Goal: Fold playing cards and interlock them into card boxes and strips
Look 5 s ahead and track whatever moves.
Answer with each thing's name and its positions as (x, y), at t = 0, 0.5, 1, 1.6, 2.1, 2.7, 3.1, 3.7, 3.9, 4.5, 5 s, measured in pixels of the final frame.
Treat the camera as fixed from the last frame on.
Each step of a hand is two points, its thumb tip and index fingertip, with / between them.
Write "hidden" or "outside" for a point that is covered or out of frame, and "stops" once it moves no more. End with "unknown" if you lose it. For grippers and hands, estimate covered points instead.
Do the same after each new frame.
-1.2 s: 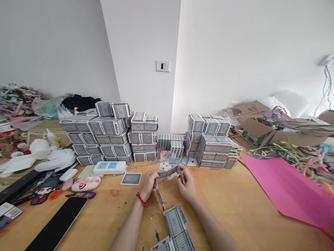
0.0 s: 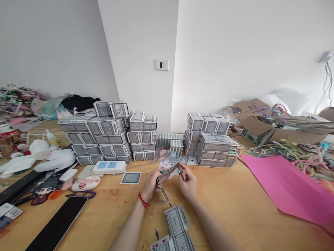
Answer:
strip of interlocked folded cards: (160, 181) (160, 182) (160, 183) (167, 191) (161, 191) (160, 193) (160, 192) (151, 190) (152, 190) (154, 191) (154, 191)
left hand: (163, 173)/(167, 173) (162, 173)/(167, 172) (163, 174)/(166, 176) (161, 170)/(168, 165) (167, 181)/(171, 167) (167, 182)/(171, 168) (167, 180)/(170, 166) (154, 170)/(155, 162) (154, 169)/(155, 164) (155, 167)/(155, 164) (157, 167)/(157, 167)
right hand: (181, 176)/(186, 181) (182, 176)/(187, 181) (182, 175)/(187, 181) (176, 174)/(178, 173) (177, 173)/(176, 174) (175, 175)/(173, 174) (173, 176)/(171, 172) (168, 183)/(166, 175) (170, 180)/(170, 174) (168, 181)/(172, 168) (169, 180)/(171, 169)

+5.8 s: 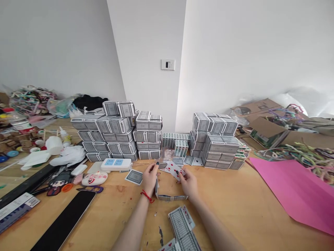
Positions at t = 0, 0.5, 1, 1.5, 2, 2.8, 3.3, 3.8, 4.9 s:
left hand: (157, 166)/(158, 165) (158, 166)/(159, 164) (158, 166)/(159, 165) (159, 166)/(161, 166) (160, 167)/(162, 166) (161, 168)/(162, 165) (162, 169)/(163, 166) (161, 168)/(162, 165) (162, 168)/(165, 166)
right hand: (179, 173)/(177, 172) (183, 171)/(180, 170) (184, 172)/(180, 169) (184, 175)/(177, 172) (186, 177)/(179, 173) (186, 180)/(179, 177) (184, 179)/(180, 179) (183, 175)/(180, 177) (182, 177)/(176, 173)

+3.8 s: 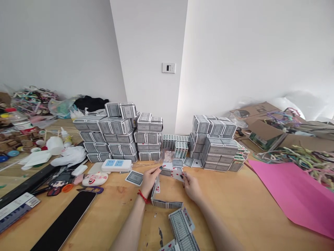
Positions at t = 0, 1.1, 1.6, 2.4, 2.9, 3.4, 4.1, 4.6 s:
red-suit playing card: (177, 175) (176, 177) (176, 179) (175, 181) (174, 181) (173, 180) (173, 180) (172, 176)
left hand: (161, 170)/(162, 167) (162, 169)/(165, 167) (162, 169)/(165, 168) (163, 170)/(167, 169) (164, 170)/(168, 170) stops
right hand: (183, 176)/(180, 179) (182, 178)/(175, 175) (182, 181)/(175, 175) (182, 183)/(174, 177) (179, 182)/(172, 178) (178, 183)/(171, 178) (177, 181)/(171, 177) (178, 177)/(175, 176)

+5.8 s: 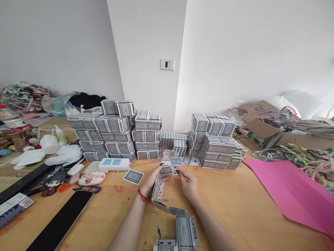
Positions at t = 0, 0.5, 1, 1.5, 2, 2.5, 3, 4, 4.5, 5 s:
strip of interlocked folded cards: (156, 195) (157, 195) (158, 195) (161, 198) (160, 202) (161, 202) (157, 197) (161, 197) stops
red-suit playing card: (174, 170) (168, 170) (165, 169) (166, 171) (170, 176) (170, 176) (171, 173) (172, 177) stops
left hand: (163, 167)/(167, 165) (162, 167)/(167, 165) (162, 167)/(167, 166) (165, 171)/(166, 165) (169, 175)/(171, 169) (169, 175)/(173, 171) (167, 172)/(167, 167) (168, 174)/(171, 174) stops
right hand: (180, 173)/(177, 169) (174, 180)/(169, 170) (170, 183)/(166, 170) (173, 180)/(167, 169) (175, 174)/(169, 173) (174, 175)/(170, 175) (176, 173)/(170, 170) (174, 174)/(170, 171) (174, 176)/(169, 170) (174, 176)/(169, 175)

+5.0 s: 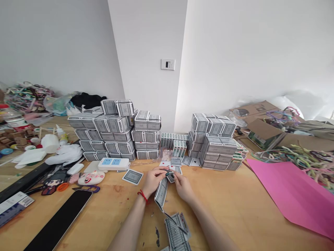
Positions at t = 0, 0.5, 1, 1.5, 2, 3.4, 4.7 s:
strip of interlocked folded cards: (161, 197) (154, 191) (156, 192) (151, 193) (152, 193) stops
blue-backed playing card: (176, 161) (176, 161) (176, 161) (176, 161) (176, 161) (188, 170) (174, 177)
left hand: (167, 174)/(170, 173) (162, 168)/(167, 167) (167, 172)/(172, 166) (156, 164)/(161, 161) (156, 165)/(161, 163) stops
right hand: (174, 176)/(168, 175) (179, 171)/(173, 172) (171, 178)/(175, 165) (182, 173)/(179, 167) (176, 175)/(174, 168) (184, 170)/(184, 168) (172, 180)/(172, 180)

